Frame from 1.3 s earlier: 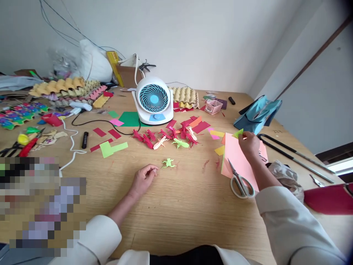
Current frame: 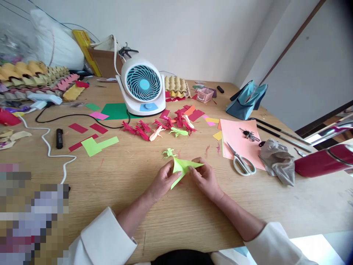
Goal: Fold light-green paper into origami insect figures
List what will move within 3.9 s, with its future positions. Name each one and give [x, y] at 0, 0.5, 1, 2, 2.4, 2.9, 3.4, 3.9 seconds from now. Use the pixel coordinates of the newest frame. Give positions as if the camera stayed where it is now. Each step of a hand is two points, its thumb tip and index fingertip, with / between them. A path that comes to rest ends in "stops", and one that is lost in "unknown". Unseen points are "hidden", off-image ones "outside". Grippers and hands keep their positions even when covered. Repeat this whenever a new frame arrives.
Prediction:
light-green folded paper triangle: [183, 168] [177, 177] [180, 177] [182, 170] stops
left hand: [183, 171]/[184, 165] [184, 171]/[179, 169] [182, 168]/[179, 172] [180, 170]/[180, 167] [181, 171]/[181, 170] [179, 168]/[178, 169] [179, 166]/[174, 164] [180, 168]/[177, 168]
right hand: [189, 167]/[191, 169] [187, 178]/[183, 177] [182, 175]/[185, 174] [185, 170]/[188, 171] [185, 170]/[189, 171] [188, 168]/[190, 170] [187, 170]/[191, 168] [185, 172]/[189, 166]

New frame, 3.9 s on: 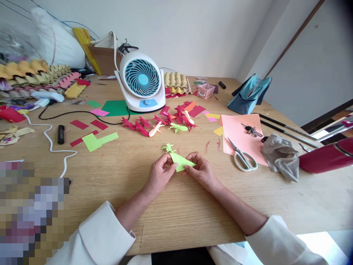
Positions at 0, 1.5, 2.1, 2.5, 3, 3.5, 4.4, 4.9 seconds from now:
light-green folded paper triangle: [181, 161] [180, 161] [182, 157] [177, 162] [179, 159] [181, 160] [176, 168] [178, 166]
left hand: [178, 163]/[176, 163] [179, 162]/[172, 155] [146, 115]/[146, 115] [153, 102]/[144, 102] [153, 107]/[147, 103] [178, 161]/[180, 155] [178, 167]/[179, 167] [174, 162]/[178, 160]
right hand: [184, 166]/[188, 161] [185, 165]/[186, 159] [187, 159]/[188, 157] [185, 164]/[184, 160] [187, 161]/[187, 157] [190, 162]/[190, 162] [187, 161]/[184, 158] [186, 163]/[188, 165]

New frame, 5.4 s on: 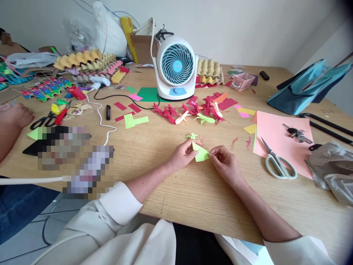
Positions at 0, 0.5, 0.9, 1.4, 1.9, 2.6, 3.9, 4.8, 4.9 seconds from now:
light-green folded paper triangle: [201, 153] [200, 161] [201, 160] [202, 161] [202, 161] [201, 154] [201, 168] [200, 176] [200, 176]
left hand: [200, 152]/[202, 146] [198, 156]/[202, 146] [197, 156]/[204, 147] [198, 153]/[202, 155] [198, 153]/[201, 155] [196, 156]/[204, 145] [197, 154]/[201, 156] [189, 164]/[200, 169] [189, 165]/[200, 170]
right hand: [209, 154]/[210, 155] [205, 161]/[207, 164] [207, 162]/[208, 165] [209, 160]/[208, 163] [208, 163]/[204, 157] [205, 158]/[210, 154] [206, 162]/[205, 161] [207, 173]/[202, 170] [206, 174]/[202, 172]

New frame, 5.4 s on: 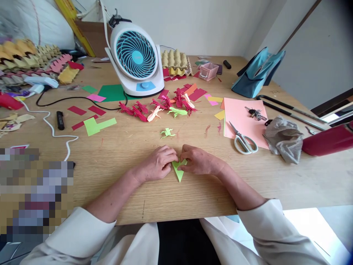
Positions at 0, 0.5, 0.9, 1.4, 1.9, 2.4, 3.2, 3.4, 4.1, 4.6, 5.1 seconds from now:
left hand: [169, 163]/[178, 164] [176, 165]/[177, 163] [177, 167]/[176, 165] [175, 165]/[172, 165] [172, 162]/[168, 164] [170, 161]/[168, 163] [167, 160]/[167, 162] [166, 160]/[166, 162] [171, 174]/[179, 168] [170, 175]/[178, 168] [176, 177]/[181, 165]
right hand: [180, 168]/[181, 166] [182, 169]/[191, 166] [183, 172]/[184, 167] [182, 168]/[186, 166] [182, 166]/[188, 166] [183, 163]/[189, 166] [183, 161]/[188, 165] [183, 160]/[187, 164] [182, 160]/[186, 163] [183, 160]/[186, 163] [184, 157]/[189, 163]

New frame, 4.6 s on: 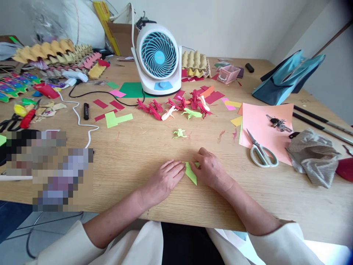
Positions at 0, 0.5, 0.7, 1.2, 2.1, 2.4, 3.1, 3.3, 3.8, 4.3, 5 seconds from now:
light-green folded paper triangle: [191, 172] [192, 172] [193, 172] [191, 170] [191, 168] stops
left hand: [179, 176]/[188, 170] [184, 179]/[190, 168] [186, 185]/[190, 169] [184, 189]/[190, 169] [188, 190]/[193, 167] [192, 197]/[195, 167] [198, 193]/[196, 168] [199, 192]/[195, 167] stops
right hand: [193, 162]/[195, 166] [194, 160]/[199, 166] [196, 161]/[201, 167] [200, 164]/[203, 167] [203, 162]/[205, 165] [202, 162]/[205, 165] [208, 171]/[204, 171] [203, 178]/[200, 177] [197, 180]/[194, 173] [199, 178]/[199, 171] [197, 178]/[194, 164]

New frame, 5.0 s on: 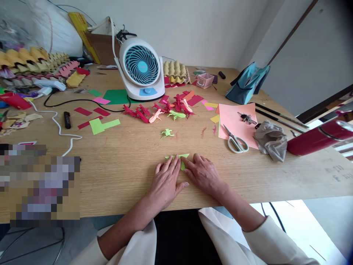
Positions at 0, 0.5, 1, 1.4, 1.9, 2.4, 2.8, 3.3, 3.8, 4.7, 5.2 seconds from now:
light-green folded paper triangle: [182, 160] [180, 160] [182, 160] [185, 161] [181, 143] [177, 149] [176, 150] [180, 147] [183, 145] [185, 144] [188, 144]
left hand: [187, 181]/[182, 161] [181, 174]/[180, 158] [176, 159]/[175, 157] [179, 160]/[177, 160] [179, 144]/[178, 145] [177, 146]/[174, 149] [178, 146]/[174, 150] [175, 144]/[174, 149] stops
right hand: [186, 170]/[183, 158] [185, 168]/[188, 155] [194, 161]/[194, 152] [192, 161]/[193, 153] [179, 144]/[186, 147] [174, 150]/[182, 153] [175, 150]/[182, 154] [180, 145]/[186, 150] [179, 145]/[183, 148] stops

